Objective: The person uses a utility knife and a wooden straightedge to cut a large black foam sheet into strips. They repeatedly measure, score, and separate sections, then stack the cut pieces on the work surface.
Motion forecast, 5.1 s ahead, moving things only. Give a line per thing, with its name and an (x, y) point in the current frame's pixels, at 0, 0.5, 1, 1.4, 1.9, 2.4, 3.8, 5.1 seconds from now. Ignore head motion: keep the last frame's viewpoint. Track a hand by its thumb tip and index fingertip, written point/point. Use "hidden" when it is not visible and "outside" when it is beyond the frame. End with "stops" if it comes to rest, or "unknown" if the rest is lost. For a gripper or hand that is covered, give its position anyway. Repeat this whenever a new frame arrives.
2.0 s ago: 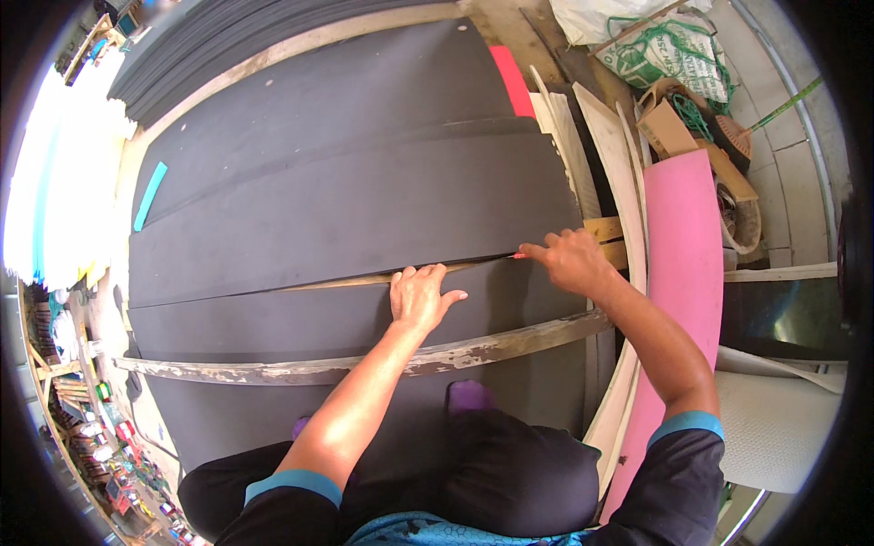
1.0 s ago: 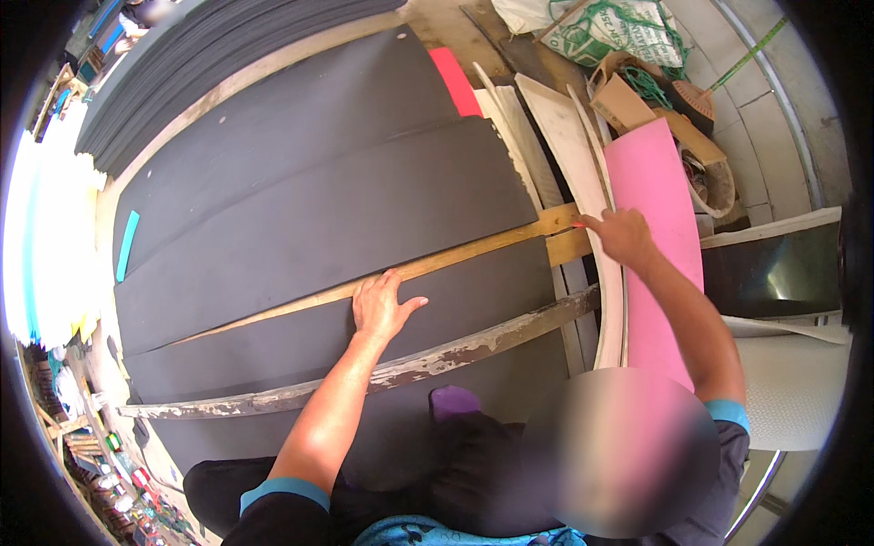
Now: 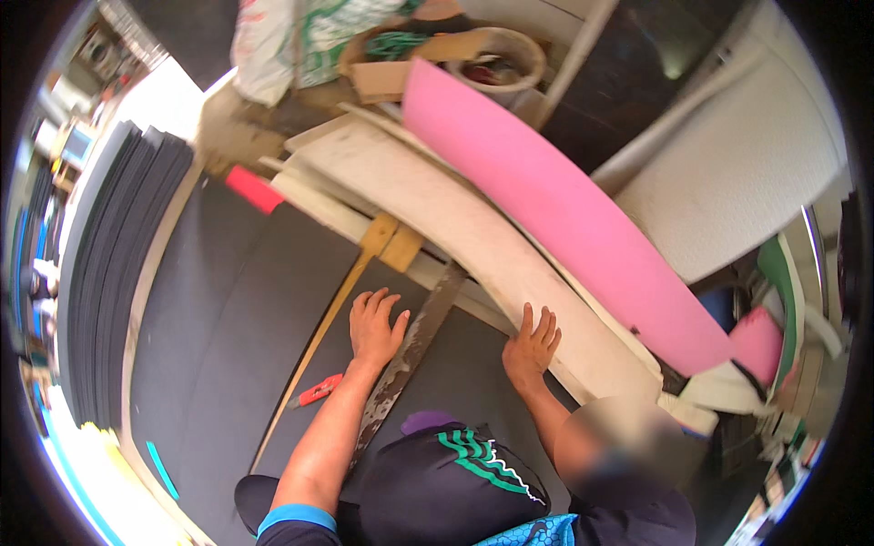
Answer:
long black foam strip: (262, 334) (262, 334) (262, 334) (262, 334) (262, 334) (247, 393) (214, 380) outside
off-white textured foam strip: (494, 253) (572, 250) (580, 229) (475, 158) stops
left hand: (405, 314)/(396, 297) (510, 245)/(525, 201) (515, 255)/(521, 212) (484, 275)/(481, 235) (339, 330)/(319, 304) (267, 452)/(248, 437) (190, 453)/(181, 447) unknown
right hand: (515, 334)/(524, 305) (624, 290)/(619, 278) (653, 281)/(664, 262) (543, 281)/(552, 252) (357, 312)/(335, 290) (287, 400)/(268, 391) (201, 333)/(195, 333) unknown

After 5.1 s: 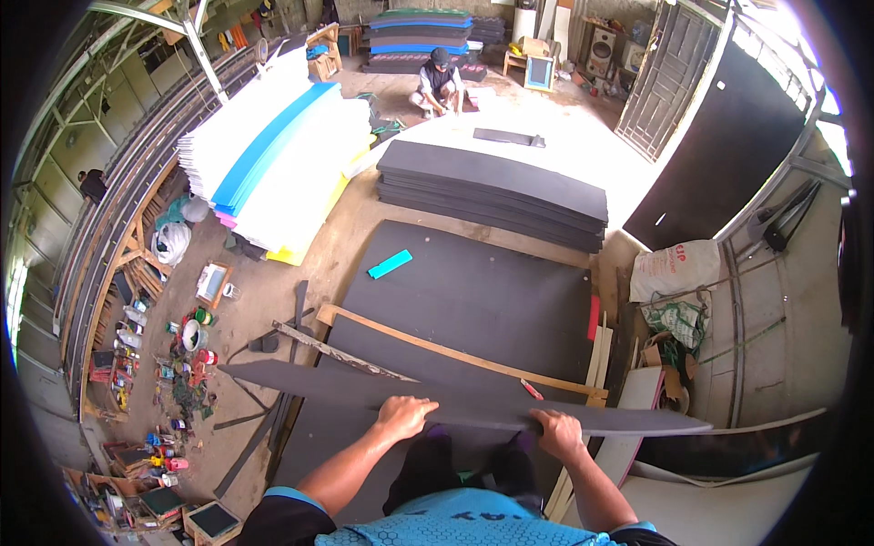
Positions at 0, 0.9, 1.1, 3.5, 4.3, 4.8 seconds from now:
long black foam strip: (478, 408) (479, 312) (495, 265) (479, 168) stops
left hand: (421, 421)/(435, 406) (428, 340)/(442, 326) (445, 303)/(456, 287) (450, 202)/(461, 188) (448, 205)/(460, 191) (444, 200)/(459, 192)
right hand: (538, 434)/(535, 415) (541, 343)/(529, 328) (544, 303)/(538, 288) (523, 210)/(511, 198) (514, 222)/(508, 204) (514, 216)/(507, 203)

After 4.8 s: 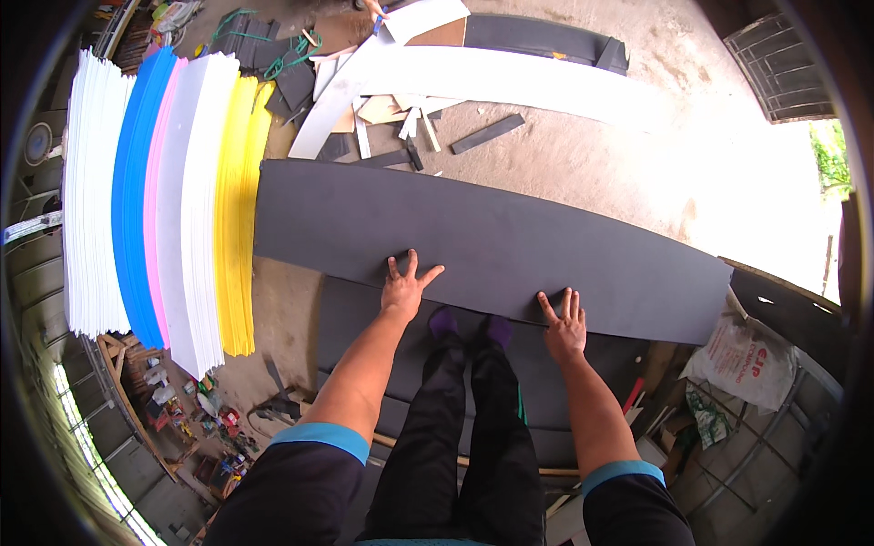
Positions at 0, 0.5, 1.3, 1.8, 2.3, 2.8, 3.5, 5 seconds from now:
long black foam strip: (489, 248) (660, 424) (660, 424) (660, 424) (660, 424) (660, 424) hidden hidden
left hand: (406, 294)/(438, 262) (479, 368)/(475, 347) (497, 499)/(509, 480) (460, 520)/(470, 506) (474, 515)/(482, 499) (509, 503)/(515, 490) (483, 480)/(492, 481) (476, 474)/(492, 479)
right hand: (549, 327)/(540, 291) (517, 370)/(530, 341) (497, 513)/(513, 508) (448, 522)/(455, 520) (454, 527)/(459, 526) (479, 532)/(479, 533) (469, 495)/(463, 501) (457, 506)/(451, 509)

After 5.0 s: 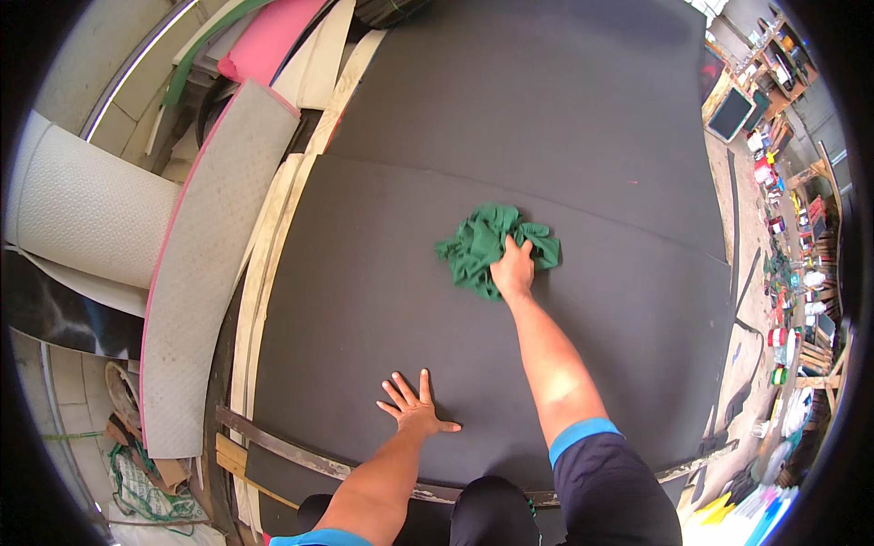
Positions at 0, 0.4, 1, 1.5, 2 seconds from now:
crumpled green cloth: (494, 248) (497, 134) (505, 140) stops
left hand: (459, 429)/(418, 372) (462, 430)/(419, 373) (459, 425)/(417, 364) (454, 418)/(423, 360) (438, 456)/(430, 407)
right hand: (492, 255)/(504, 235) (500, 144)/(543, 134) (458, 384)/(466, 357) (458, 369)/(465, 342) (446, 441)/(464, 411)

